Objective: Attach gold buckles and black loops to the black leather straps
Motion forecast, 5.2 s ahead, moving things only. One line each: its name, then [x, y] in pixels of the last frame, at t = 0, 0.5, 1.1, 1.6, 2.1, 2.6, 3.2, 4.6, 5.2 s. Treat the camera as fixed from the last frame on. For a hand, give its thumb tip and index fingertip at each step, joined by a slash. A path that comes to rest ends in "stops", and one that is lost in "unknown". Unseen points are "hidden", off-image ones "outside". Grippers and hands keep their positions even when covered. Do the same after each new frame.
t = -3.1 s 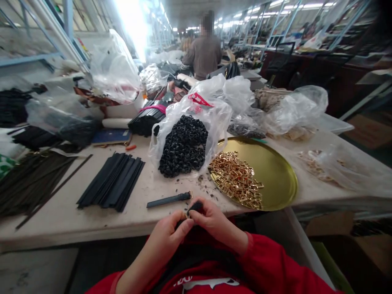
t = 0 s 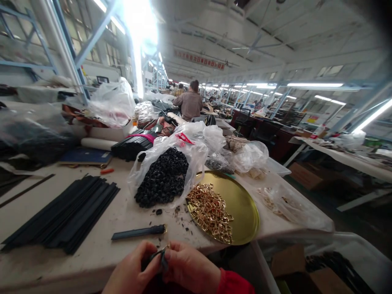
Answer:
black leather strap: [157, 256] [158, 264] [156, 267] [145, 242] [136, 233] stops
black leather strap: hidden hidden hidden hidden hidden [113, 246] outside [151, 247] [159, 234]
gold buckle: [164, 249] [174, 250] [172, 263] [165, 237] hidden hidden hidden hidden [165, 226]
small black loop: [163, 258] [163, 263] [163, 267] [159, 236] hidden hidden [158, 227] stops
small black loop: [159, 212] [159, 212] [159, 212] [159, 212] hidden hidden [158, 211] [153, 237] [153, 240]
left hand: [162, 256]/[158, 259] [161, 267]/[163, 259] [159, 278]/[165, 259] [154, 246]/[151, 249] [94, 214]/[90, 214] [134, 243]/[129, 247] [139, 252]/[145, 244] [152, 245]/[155, 258] [153, 243]/[156, 233]
right hand: [164, 255]/[166, 256] [165, 256]/[165, 255] [162, 269]/[156, 263] [158, 243]/[157, 230] [155, 232]/[153, 220] [155, 230]/[154, 234] [158, 213]/[161, 214] [159, 231]/[155, 225] [158, 239]/[155, 236]

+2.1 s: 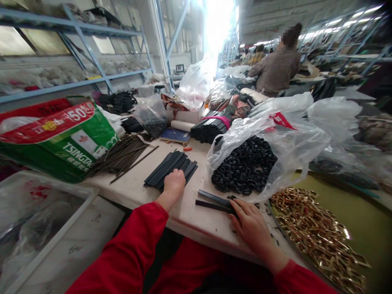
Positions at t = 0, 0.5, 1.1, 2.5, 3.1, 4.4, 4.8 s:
black leather strap: hidden [206, 212] [209, 251] [238, 230] [245, 222] [240, 224] [236, 219]
gold buckle: hidden hidden hidden hidden hidden [249, 219] [246, 228]
small black loop: hidden hidden [235, 195] [242, 224] [240, 225] hidden hidden
left hand: [184, 178]/[181, 176] [226, 222]/[220, 221] [224, 228]/[228, 223] [239, 229]/[242, 243] [240, 228]/[238, 217] [252, 227]/[244, 234] [243, 228]/[240, 231]
right hand: [232, 214]/[229, 201] [243, 217]/[238, 219] [235, 196]/[236, 198] [248, 220]/[241, 211] [246, 228]/[240, 222] [253, 229]/[244, 230] [252, 241]/[247, 213]

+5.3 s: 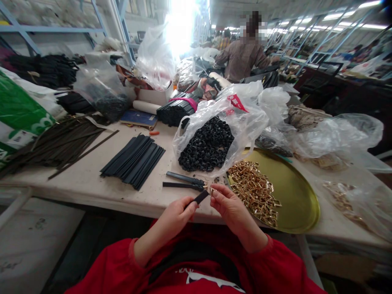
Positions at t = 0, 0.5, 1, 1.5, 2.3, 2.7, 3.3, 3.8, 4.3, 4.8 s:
black leather strap: [199, 198] [208, 207] [206, 216] [199, 198] [196, 188] [201, 206] [203, 209] [195, 205] [201, 215] [202, 224]
gold buckle: [212, 192] [200, 206] [199, 209] [193, 197] hidden hidden [197, 202] [205, 200] [214, 214] [215, 220]
small black loop: hidden hidden hidden hidden [206, 185] [207, 200] [203, 206] [201, 207] [203, 217] [203, 221]
left hand: [197, 202]/[199, 210] [202, 213]/[201, 218] [203, 214]/[200, 221] [203, 203]/[198, 200] [199, 191]/[199, 197] [204, 206]/[204, 214] [198, 208]/[197, 201] [200, 208]/[197, 208] [205, 219]/[203, 216] [203, 228]/[202, 237]
right hand: [213, 194]/[212, 187] [206, 208]/[205, 211] [208, 213]/[206, 214] [207, 192]/[204, 204] [208, 183]/[208, 184] [210, 198]/[204, 196] [214, 198]/[203, 202] [203, 201]/[207, 208] [206, 217]/[205, 218] [208, 219]/[202, 217]

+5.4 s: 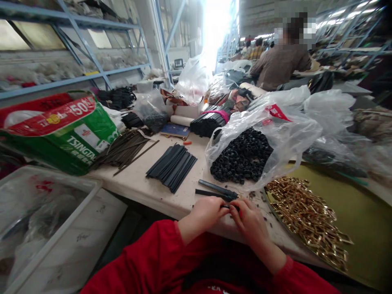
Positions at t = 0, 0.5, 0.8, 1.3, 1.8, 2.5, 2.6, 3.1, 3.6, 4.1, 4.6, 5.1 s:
black leather strap: [224, 206] [211, 199] stops
black leather strap: hidden hidden hidden [195, 160] [235, 207] [235, 213] [237, 215] [241, 221] [251, 230] [244, 218] [250, 205] [239, 204]
gold buckle: [245, 222] [240, 212] [237, 206] stops
gold buckle: hidden hidden hidden hidden hidden hidden hidden hidden hidden hidden [277, 206] [248, 212]
small black loop: [235, 219] [232, 208] [230, 203] stops
small black loop: hidden hidden hidden [245, 178] [248, 206] [241, 210] [242, 212] [248, 220] [245, 229] hidden hidden hidden
left hand: [228, 210]/[224, 210] [180, 162]/[181, 164] [182, 162]/[182, 163] [191, 167]/[193, 165] [232, 211]/[227, 215] [229, 218]/[228, 227] [230, 218]/[228, 228] [235, 222]/[230, 234] [245, 238]/[245, 246] [244, 223]/[245, 227] [251, 211]/[249, 217] [247, 213]/[243, 217]
right hand: [232, 208]/[229, 205] [223, 204]/[223, 189] [245, 182]/[243, 179] [244, 183]/[246, 185] [249, 204]/[242, 202] [244, 210]/[237, 203] [245, 211]/[238, 206] [247, 219]/[243, 216] [249, 232]/[246, 229] [278, 211]/[278, 213] [279, 203]/[278, 209] [254, 219]/[250, 218]

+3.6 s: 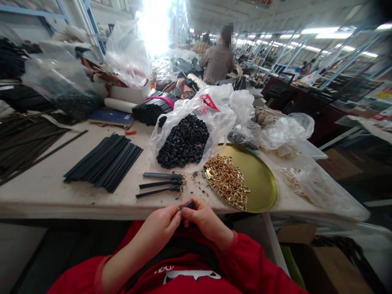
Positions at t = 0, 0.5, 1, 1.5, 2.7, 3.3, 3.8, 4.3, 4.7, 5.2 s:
black leather strap: [187, 207] [181, 199] [187, 186] [177, 187] [161, 191] [161, 198] [164, 210] [169, 212] [172, 210] [182, 203]
gold buckle: hidden hidden [208, 181] [185, 193] [169, 200] [171, 204] [171, 205] [172, 206] [172, 205] [176, 206]
left hand: [181, 215]/[182, 223] [180, 203]/[183, 206] [187, 191]/[187, 196] [183, 194]/[181, 198] [165, 195]/[164, 203] [160, 203]/[162, 209] [162, 214]/[164, 220] [169, 216]/[178, 220] [171, 211]/[176, 219] [177, 210]/[176, 217]
right hand: [184, 210]/[183, 207] [209, 185]/[211, 187] [207, 178]/[208, 183] [186, 196]/[185, 197] [207, 191]/[206, 190] [171, 207]/[173, 205] [172, 206]/[169, 207] [176, 204]/[170, 199] [175, 204]/[170, 198] [179, 201]/[178, 203]

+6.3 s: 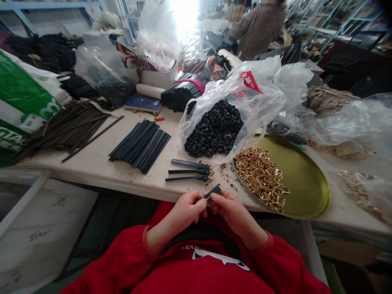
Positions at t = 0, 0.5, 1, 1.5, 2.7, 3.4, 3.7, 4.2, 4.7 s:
black leather strap: [212, 193] [211, 199] [207, 192] [199, 171] [207, 189] [206, 194] [202, 200] [209, 203] [208, 205]
gold buckle: [207, 199] [203, 198] [200, 191] hidden hidden [200, 190] [212, 196] [223, 201] [221, 200]
small black loop: hidden hidden hidden [210, 154] [211, 188] [208, 195] [208, 202] [211, 204] [210, 205]
left hand: [206, 202]/[204, 207] [205, 201]/[202, 208] [210, 198]/[204, 191] [198, 174]/[198, 182] [209, 192]/[208, 201] [204, 194]/[200, 189] [207, 201]/[204, 199] [212, 210]/[211, 205] [210, 210]/[212, 203]
right hand: [211, 195]/[214, 200] [210, 200]/[210, 202] [211, 190]/[211, 200] [210, 158]/[211, 161] [213, 186]/[213, 185] [211, 190]/[206, 192] [210, 199]/[214, 203] [214, 200]/[214, 199] [213, 200]/[213, 202]

